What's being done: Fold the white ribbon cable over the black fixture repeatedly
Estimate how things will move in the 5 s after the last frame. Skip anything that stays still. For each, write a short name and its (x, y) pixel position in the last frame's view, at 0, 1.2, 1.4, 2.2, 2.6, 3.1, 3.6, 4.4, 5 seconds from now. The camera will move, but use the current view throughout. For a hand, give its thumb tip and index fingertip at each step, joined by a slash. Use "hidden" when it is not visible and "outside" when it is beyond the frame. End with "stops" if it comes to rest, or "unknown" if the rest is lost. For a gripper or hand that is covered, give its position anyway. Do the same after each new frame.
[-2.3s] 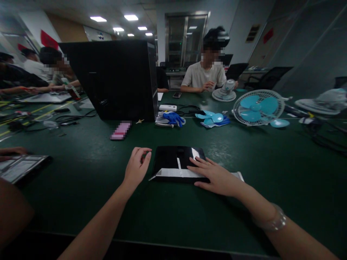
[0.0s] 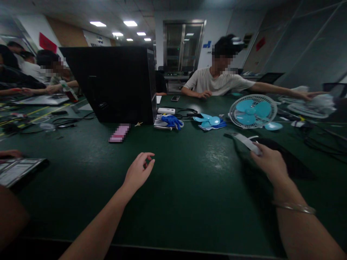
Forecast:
white ribbon cable: (260, 153) (200, 179) (200, 180) (197, 184) (195, 171) (199, 173) stops
black rectangular fixture plate: (275, 157) (269, 156) (249, 152) (182, 163) stops
left hand: (153, 160)/(153, 154) (162, 173)/(164, 173) (162, 173)/(164, 174) (166, 174)/(160, 181) (163, 167)/(162, 168) (163, 169)/(159, 175) (156, 159)/(155, 168) stops
right hand: (249, 151)/(253, 144) (246, 157)/(251, 152) (236, 160)/(233, 151) (199, 182)/(187, 168) (196, 175)/(183, 168) (190, 181)/(182, 170) (189, 185)/(182, 169) (193, 184)/(187, 164) (194, 184)/(188, 164)

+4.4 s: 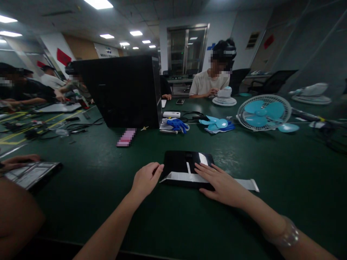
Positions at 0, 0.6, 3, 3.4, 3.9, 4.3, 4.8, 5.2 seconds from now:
white ribbon cable: (205, 178) (205, 179) (267, 158) (213, 182) (212, 186) (213, 190) (205, 193) (205, 185)
black rectangular fixture plate: (189, 168) (189, 168) (189, 168) (189, 168) (287, 159) (267, 158) (193, 167) (190, 166)
left hand: (163, 165)/(161, 173) (162, 164)/(161, 173) (160, 165)/(162, 169) (169, 173)/(175, 171) (173, 181)/(176, 184) (171, 180)/(176, 184) (173, 186)/(172, 189) (172, 178)/(172, 182)
right hand: (201, 190)/(194, 169) (202, 190)/(194, 169) (254, 155)/(258, 150) (213, 190)/(201, 175) (255, 155)/(264, 150) (251, 161)/(250, 155) (207, 185)/(192, 177) (211, 191)/(200, 169)

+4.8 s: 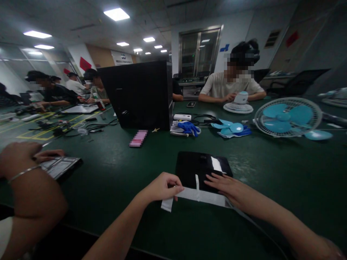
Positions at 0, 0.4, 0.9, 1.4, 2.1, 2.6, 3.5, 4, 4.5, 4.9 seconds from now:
white ribbon cable: (218, 199) (218, 191) (220, 183) (221, 183) (219, 181) (219, 182) (266, 171) (334, 191) (319, 181) (230, 188)
black rectangular fixture plate: (204, 172) (201, 171) (201, 171) (201, 171) (201, 171) (201, 171) (253, 158) (328, 175) stops
left hand: (184, 190)/(183, 192) (183, 181)/(183, 185) (182, 177)/(181, 174) (181, 175)/(179, 179) (179, 182)/(179, 176) (162, 162)/(160, 151) (159, 159)/(158, 151) (159, 160)/(160, 151) (161, 160)/(162, 152) (178, 175)/(182, 174)
right hand: (219, 192)/(204, 182) (224, 198)/(212, 174) (217, 186)/(203, 178) (212, 192)/(202, 175) (212, 196)/(203, 177) (218, 193)/(210, 169) (256, 171)/(261, 162) (308, 176)/(330, 183) (292, 169)/(295, 167) (225, 192)/(213, 180)

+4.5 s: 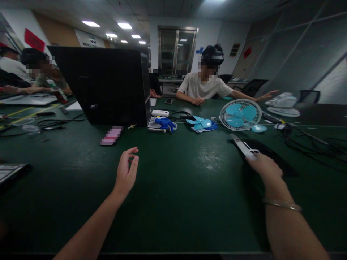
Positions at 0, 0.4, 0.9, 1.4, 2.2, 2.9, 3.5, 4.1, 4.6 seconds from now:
white ribbon cable: (258, 161) (198, 175) (195, 182) (195, 185) (189, 186) (190, 172) (191, 173) (191, 173) (195, 170)
black rectangular fixture plate: (262, 156) (262, 156) (262, 156) (243, 152) (176, 164) (176, 163) (176, 163) (176, 164) (181, 159)
left hand: (136, 157)/(137, 148) (154, 170)/(158, 168) (159, 179)/(161, 180) (159, 181)/(159, 184) (158, 181)/(157, 184) (159, 174)/(157, 170) (155, 169)/(154, 172) (153, 167)/(153, 167) (149, 163)/(149, 160)
right hand: (243, 155)/(245, 152) (195, 179)/(186, 170) (209, 158)/(205, 152) (224, 158)/(226, 151) (190, 185)/(179, 171) (189, 176)/(178, 169) (184, 184)/(176, 172) (189, 180)/(184, 158) (190, 176)/(184, 161)

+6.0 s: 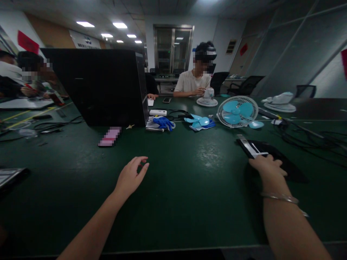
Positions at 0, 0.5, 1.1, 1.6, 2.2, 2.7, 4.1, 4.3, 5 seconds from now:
white ribbon cable: (263, 162) (257, 165) (200, 169) (196, 180) (198, 187) (193, 180) (187, 174) stops
black rectangular fixture plate: (269, 159) (269, 159) (269, 159) (270, 159) (214, 146) (180, 159) (173, 166) stops
left hand: (147, 164)/(147, 159) (147, 164)/(147, 159) (148, 162)/(154, 161) (157, 177)/(159, 178) (158, 183)/(158, 185) (159, 188)/(156, 189) (157, 175)/(156, 176) (157, 176)/(155, 175) (156, 176)/(153, 174)
right hand: (250, 158)/(256, 156) (248, 155)/(255, 154) (198, 174)/(187, 162) (238, 151)/(247, 150) (218, 160)/(208, 151) (197, 177)/(180, 171) (190, 180)/(175, 174) (189, 180)/(174, 175) (215, 175)/(204, 162)

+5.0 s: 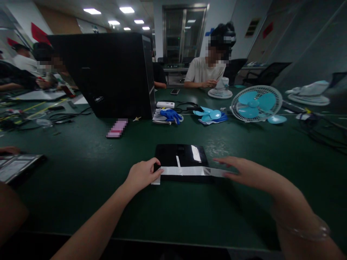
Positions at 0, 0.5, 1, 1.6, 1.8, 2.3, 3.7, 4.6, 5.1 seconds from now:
white ribbon cable: (197, 171) (196, 172) (196, 172) (195, 171) (196, 171) (210, 157) (282, 160) stops
black rectangular fixture plate: (182, 161) (182, 161) (182, 161) (182, 161) (181, 161) (197, 148) (285, 151) stops
left hand: (163, 170)/(159, 167) (156, 158)/(154, 160) (154, 157)/(153, 158) (154, 157)/(153, 158) stops
right hand: (226, 173)/(214, 158) (191, 184)/(179, 172) (187, 185)/(176, 173) (192, 184)/(183, 165) (193, 183)/(185, 163) (209, 164)/(206, 149) (273, 151)/(290, 156) (271, 156)/(279, 158) (269, 154)/(279, 153)

